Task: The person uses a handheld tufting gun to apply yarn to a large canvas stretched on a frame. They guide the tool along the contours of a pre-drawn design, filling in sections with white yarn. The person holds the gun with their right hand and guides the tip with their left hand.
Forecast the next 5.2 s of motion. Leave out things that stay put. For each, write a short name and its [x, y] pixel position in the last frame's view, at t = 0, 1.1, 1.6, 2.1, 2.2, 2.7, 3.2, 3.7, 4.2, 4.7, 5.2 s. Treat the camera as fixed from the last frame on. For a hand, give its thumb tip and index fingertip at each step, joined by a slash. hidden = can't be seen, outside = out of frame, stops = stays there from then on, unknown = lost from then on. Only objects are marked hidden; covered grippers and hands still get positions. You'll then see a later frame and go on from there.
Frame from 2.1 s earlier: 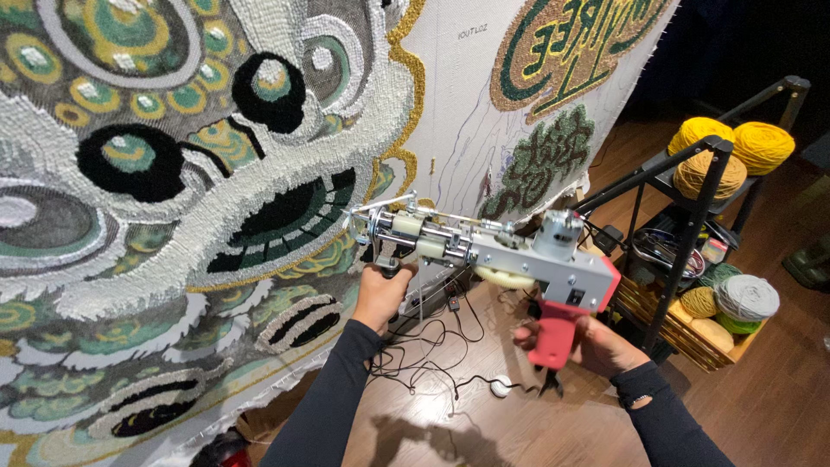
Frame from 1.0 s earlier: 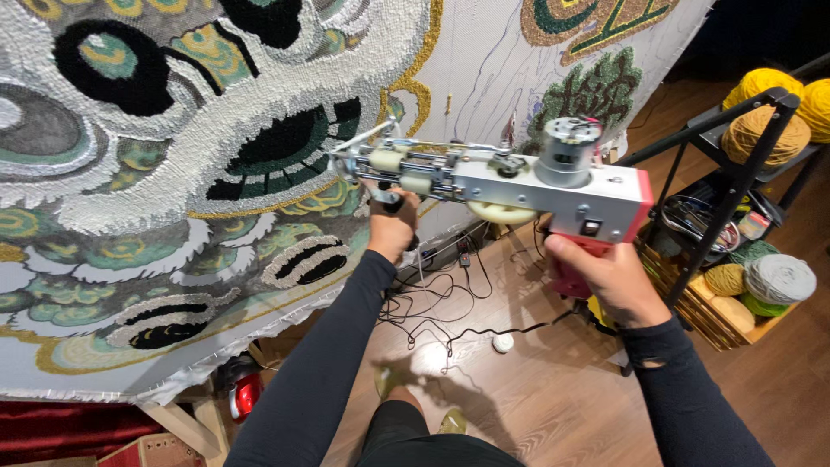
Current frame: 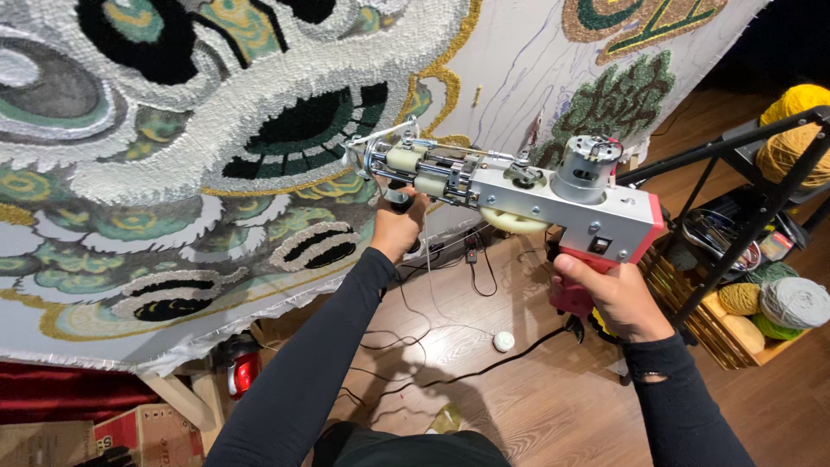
silver and pink tufting gun: [525, 201] [447, 190] [305, 215] [290, 269] [282, 274] [263, 227] [161, 170] [146, 191] [171, 254] [154, 280] [153, 293]
white yarn strand: [429, 266] [414, 238] [529, 184] outside [414, 98] [342, 406] [90, 420] [89, 386] outside [111, 456] [106, 445]
left hand: [427, 196]/[423, 200] [340, 206]/[333, 209] [204, 229]/[201, 236] [168, 268]/[161, 268] [160, 273]/[157, 283] [133, 257]/[128, 260] [56, 226]/[66, 239] [33, 273]/[51, 266] [68, 319]/[90, 319] [56, 332]/[76, 338] [67, 335]/[85, 331]
right hand: [564, 262]/[562, 261] [442, 282]/[457, 280] [574, 149]/[566, 155] outside [437, 19]/[443, 17] [358, 265]/[345, 215] [225, 207]/[240, 225] [243, 197]/[241, 223] [257, 252]/[249, 281] [227, 282]/[221, 302] [226, 303]/[217, 307]

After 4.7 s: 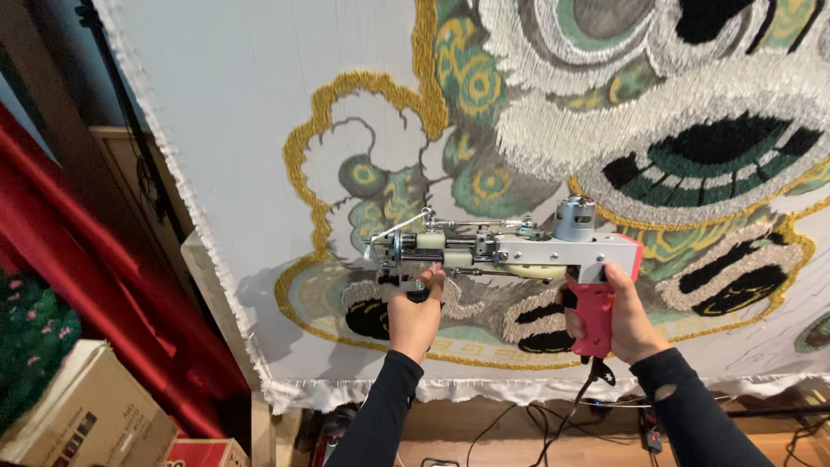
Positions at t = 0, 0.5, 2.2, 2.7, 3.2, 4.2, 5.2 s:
silver and pink tufting gun: [534, 252] [513, 266] [478, 342] [487, 306] [464, 289] [433, 290] [416, 301]
white yarn strand: [443, 397] [416, 391] hidden [414, 375] [386, 363] [371, 369] [355, 369]
left hand: [440, 274]/[438, 286] [426, 282]/[427, 286] [386, 329]/[382, 331] [409, 312]/[415, 314] [395, 296]/[402, 296] [385, 295]/[387, 280] [369, 288]/[374, 287]
right hand: [613, 265]/[565, 288] [596, 285]/[544, 296] unknown

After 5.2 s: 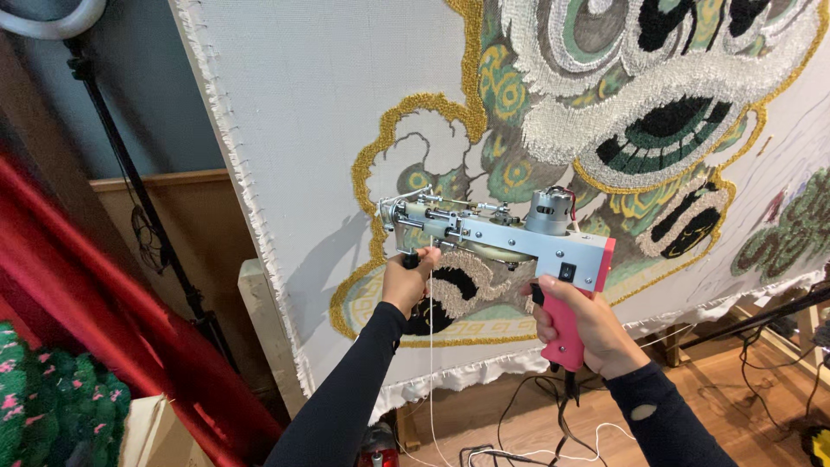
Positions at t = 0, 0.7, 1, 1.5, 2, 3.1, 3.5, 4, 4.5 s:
silver and pink tufting gun: [508, 244] [514, 245] [535, 250] [509, 243] [498, 240] [494, 240] [491, 237] [482, 235] [462, 232]
white yarn strand: [431, 350] [431, 347] [443, 350] [428, 345] [419, 339] [420, 343] [417, 342] [420, 342] [409, 337]
left hand: [436, 250]/[436, 254] [443, 256]/[441, 259] [461, 259]/[460, 266] [437, 251]/[435, 255] [426, 248]/[426, 254] [423, 255]/[422, 262] [426, 250]/[425, 257] [425, 245]/[418, 256] [412, 236]/[402, 248]
right hand: [545, 282]/[532, 294] [553, 285]/[534, 297] [573, 291]/[552, 305] [547, 286]/[528, 298] [532, 284]/[513, 296] [520, 281]/[504, 292] [518, 278]/[505, 289] [499, 275]/[488, 287] [462, 274]/[461, 281]

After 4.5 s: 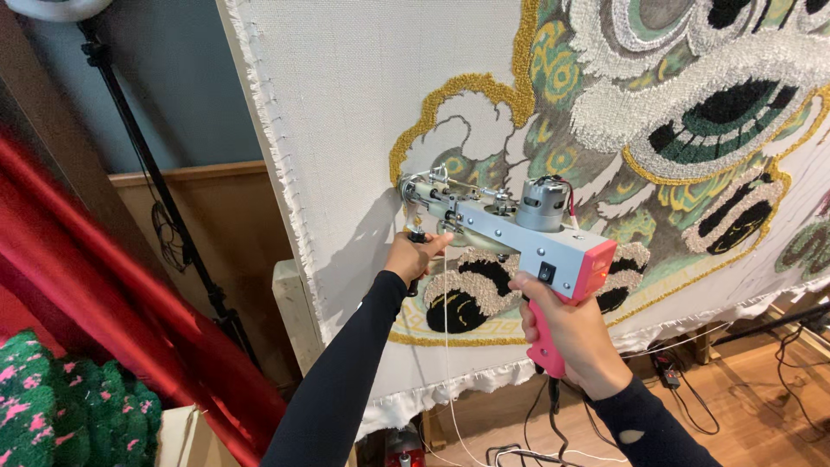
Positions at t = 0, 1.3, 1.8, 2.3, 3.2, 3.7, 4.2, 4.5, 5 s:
silver and pink tufting gun: [511, 233] [499, 232] [505, 233] [506, 236] [503, 234] [497, 235] [493, 240] [490, 242] [497, 237]
white yarn strand: [447, 344] [458, 315] [471, 322] [460, 335] [445, 335] [447, 338] [471, 314] [456, 330] [458, 321]
left hand: [450, 236]/[436, 248] [437, 226]/[434, 229] [442, 224]/[436, 224] [441, 226]/[434, 229] [439, 226]/[435, 228] [441, 222]/[441, 225] [440, 220]/[441, 222] stops
right hand: [522, 282]/[519, 289] [502, 280]/[500, 291] [509, 279]/[506, 293] [510, 282]/[500, 288] [509, 281]/[506, 295] [505, 282]/[514, 301] [501, 286]/[510, 297] [498, 287]/[505, 270] [505, 283]/[516, 301]

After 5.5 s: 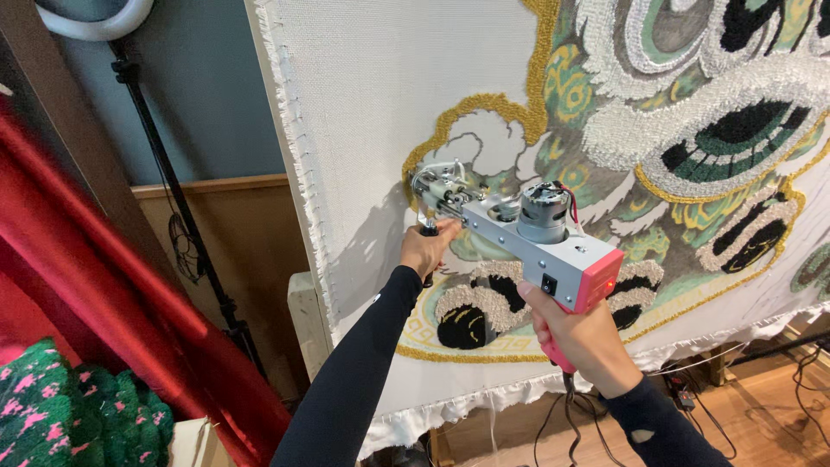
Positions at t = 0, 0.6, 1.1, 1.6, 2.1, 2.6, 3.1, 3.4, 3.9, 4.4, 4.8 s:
silver and pink tufting gun: [519, 243] [527, 242] [587, 239] [608, 257] [637, 252] [604, 256] [581, 257] [573, 254] stops
white yarn strand: [489, 337] [456, 352] [509, 358] [519, 370] [526, 355] [509, 360] [479, 363] [485, 362] [476, 363] stops
left hand: [456, 227]/[450, 236] [461, 226]/[456, 228] [501, 257]/[501, 251] [519, 260]/[518, 261] [526, 259]/[521, 263] [506, 265]/[507, 268] [486, 277]/[486, 282] [482, 277]/[483, 283] stops
right hand: [525, 289]/[537, 310] [534, 290]/[538, 298] [633, 295]/[595, 294] [661, 318]/[617, 310] [688, 314]/[632, 304] [656, 311]/[607, 309] [628, 307]/[587, 309] [620, 303]/[581, 305] [620, 305]/[579, 308] [619, 304]/[579, 309] [614, 301]/[574, 306]

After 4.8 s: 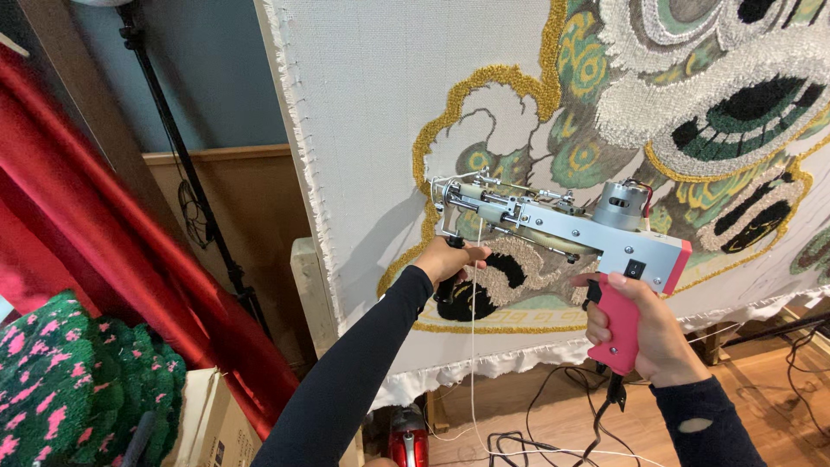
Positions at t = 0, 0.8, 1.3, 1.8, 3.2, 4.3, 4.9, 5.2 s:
silver and pink tufting gun: [575, 232] [537, 222] [527, 226] [527, 226] [528, 215] [529, 208] [580, 209] [669, 210]
white yarn strand: [472, 337] [461, 331] [452, 327] [448, 325] [509, 274] [486, 255] [502, 319] [549, 330]
left hand: [486, 251]/[480, 259] [463, 224]/[455, 235] [459, 229]/[454, 235] [460, 233]/[452, 237] [459, 205]/[460, 211] [458, 199]/[457, 204] [501, 214]/[503, 218] [546, 213]/[549, 221]
right hand: [615, 277]/[575, 282] [557, 263]/[538, 268] [538, 268]/[524, 271] [537, 268]/[524, 275] [535, 259]/[526, 270] [535, 257]/[526, 267] [619, 266]/[592, 263] [754, 267]/[666, 262]

